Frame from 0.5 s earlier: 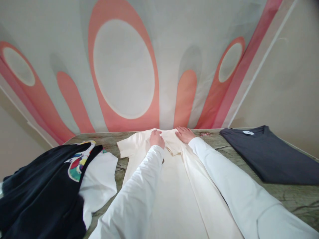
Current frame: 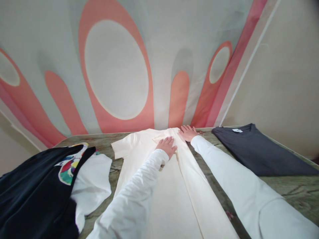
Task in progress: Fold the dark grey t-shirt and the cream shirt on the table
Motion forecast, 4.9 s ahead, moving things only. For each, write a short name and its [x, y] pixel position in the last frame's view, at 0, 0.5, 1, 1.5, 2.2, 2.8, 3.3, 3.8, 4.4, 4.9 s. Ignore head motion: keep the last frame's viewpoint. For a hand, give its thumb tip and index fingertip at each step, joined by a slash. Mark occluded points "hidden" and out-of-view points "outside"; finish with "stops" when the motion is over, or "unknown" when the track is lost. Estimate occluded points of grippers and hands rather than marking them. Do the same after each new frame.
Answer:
cream t-shirt: [168, 174] [171, 180] [169, 184] [171, 185] [189, 211] [189, 211] [189, 211] [189, 211] [189, 211] [166, 182]
left hand: [176, 147]/[174, 139] [173, 147]/[174, 143] [172, 151]/[173, 151] [172, 148]/[173, 150] [195, 174]/[189, 155] [191, 164]/[187, 151] [198, 153]/[195, 147] [198, 157]/[193, 147] [179, 160]/[181, 150] [150, 156]/[148, 147]
right hand: [178, 132]/[180, 127] [180, 147]/[177, 140] [180, 148]/[177, 140] [180, 147]/[177, 140] [189, 154]/[184, 146] [190, 148]/[187, 140] [190, 175]/[184, 161] outside/[202, 201] [201, 149]/[198, 143] [180, 134]/[184, 134]

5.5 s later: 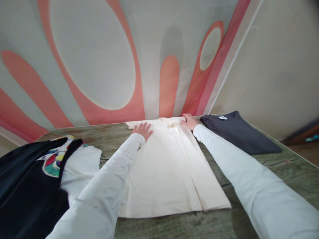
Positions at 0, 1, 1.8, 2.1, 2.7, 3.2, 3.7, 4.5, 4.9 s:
cream t-shirt: [164, 154] [164, 157] [164, 157] [164, 157] [164, 157] [164, 157] [164, 157] [165, 153] [165, 168]
left hand: [152, 131]/[150, 125] [192, 150]/[191, 141] [192, 151]/[191, 141] unknown
right hand: [183, 122]/[183, 116] [235, 238]/[209, 199] outside/[198, 206] [205, 223]/[188, 186] outside/[202, 223] [190, 181]/[179, 159] [147, 149]/[146, 138] [123, 130]/[126, 129] [146, 114]/[146, 114]

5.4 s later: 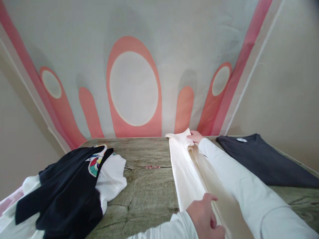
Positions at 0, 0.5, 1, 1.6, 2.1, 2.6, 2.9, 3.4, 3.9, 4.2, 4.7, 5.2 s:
cream t-shirt: [199, 174] [203, 177] [207, 182] [200, 188] [184, 188] [181, 183] [184, 188] [181, 186] [178, 183] [177, 181] [176, 183] [172, 177]
left hand: [219, 233]/[218, 203] [198, 220]/[199, 210] outside [145, 237]/[146, 236] [124, 209]/[119, 214] unknown
right hand: [187, 137]/[186, 135] [191, 141]/[192, 136] [211, 169]/[206, 164] [203, 178]/[207, 176] [191, 190]/[196, 186] [202, 138]/[202, 139] [196, 137]/[196, 136] [193, 137]/[193, 136] [195, 134]/[196, 134] [197, 136]/[197, 135] [195, 136]/[195, 133] [192, 134]/[191, 134]

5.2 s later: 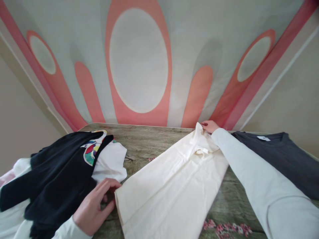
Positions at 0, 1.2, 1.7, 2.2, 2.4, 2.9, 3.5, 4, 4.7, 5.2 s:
cream t-shirt: [179, 176] [175, 176] [175, 175] [175, 176] [175, 177] [177, 179] [174, 176] [177, 175] [202, 171] [207, 163]
right hand: [201, 126]/[200, 126] [210, 135]/[213, 137] [216, 133]/[216, 131] [216, 147]/[218, 142] [218, 143]/[217, 140] [204, 156]/[205, 153] [218, 155]/[214, 153] [215, 151]/[216, 148] [202, 137]/[196, 134] [182, 184]/[177, 163]

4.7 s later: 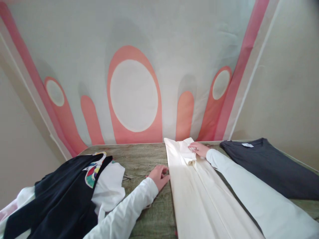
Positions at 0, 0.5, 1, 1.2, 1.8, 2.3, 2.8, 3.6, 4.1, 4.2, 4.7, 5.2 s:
cream t-shirt: [198, 185] [200, 175] [196, 175] [193, 175] [191, 177] [192, 178] [193, 178] [193, 179] [193, 179] [193, 179] [192, 178] [194, 182]
left hand: [169, 180]/[169, 174] [170, 172]/[167, 158] [180, 173]/[180, 164] [177, 164]/[174, 154] [161, 143]/[160, 142] [163, 141]/[160, 142] [169, 144]/[171, 142] [160, 145]/[158, 141] [161, 144]/[159, 146] [160, 143]/[159, 144] [162, 146]/[160, 139] [169, 154]/[164, 147]
right hand: [195, 150]/[190, 148] [178, 198]/[173, 178] [190, 219]/[179, 193] [190, 220]/[179, 194] [177, 228]/[163, 219] [176, 227]/[165, 219] [177, 231]/[166, 219] [177, 232]/[166, 220] [177, 232]/[166, 221] [177, 232]/[166, 221] [177, 230]/[166, 220] [188, 151]/[186, 144]

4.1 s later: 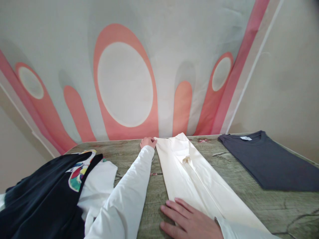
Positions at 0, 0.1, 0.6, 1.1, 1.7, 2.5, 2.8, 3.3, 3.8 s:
left hand: [156, 140]/[154, 141] [156, 139]/[155, 140] [157, 141]/[155, 135] [165, 150]/[160, 143] [165, 145]/[167, 146] [140, 164]/[143, 158] unknown
right hand: [174, 237]/[162, 225] [174, 237]/[162, 225] [174, 234]/[162, 224] [185, 146]/[183, 139] [181, 139]/[183, 141] [170, 146]/[170, 144] [167, 154]/[168, 151] [170, 153]/[166, 152] [187, 166]/[180, 161]

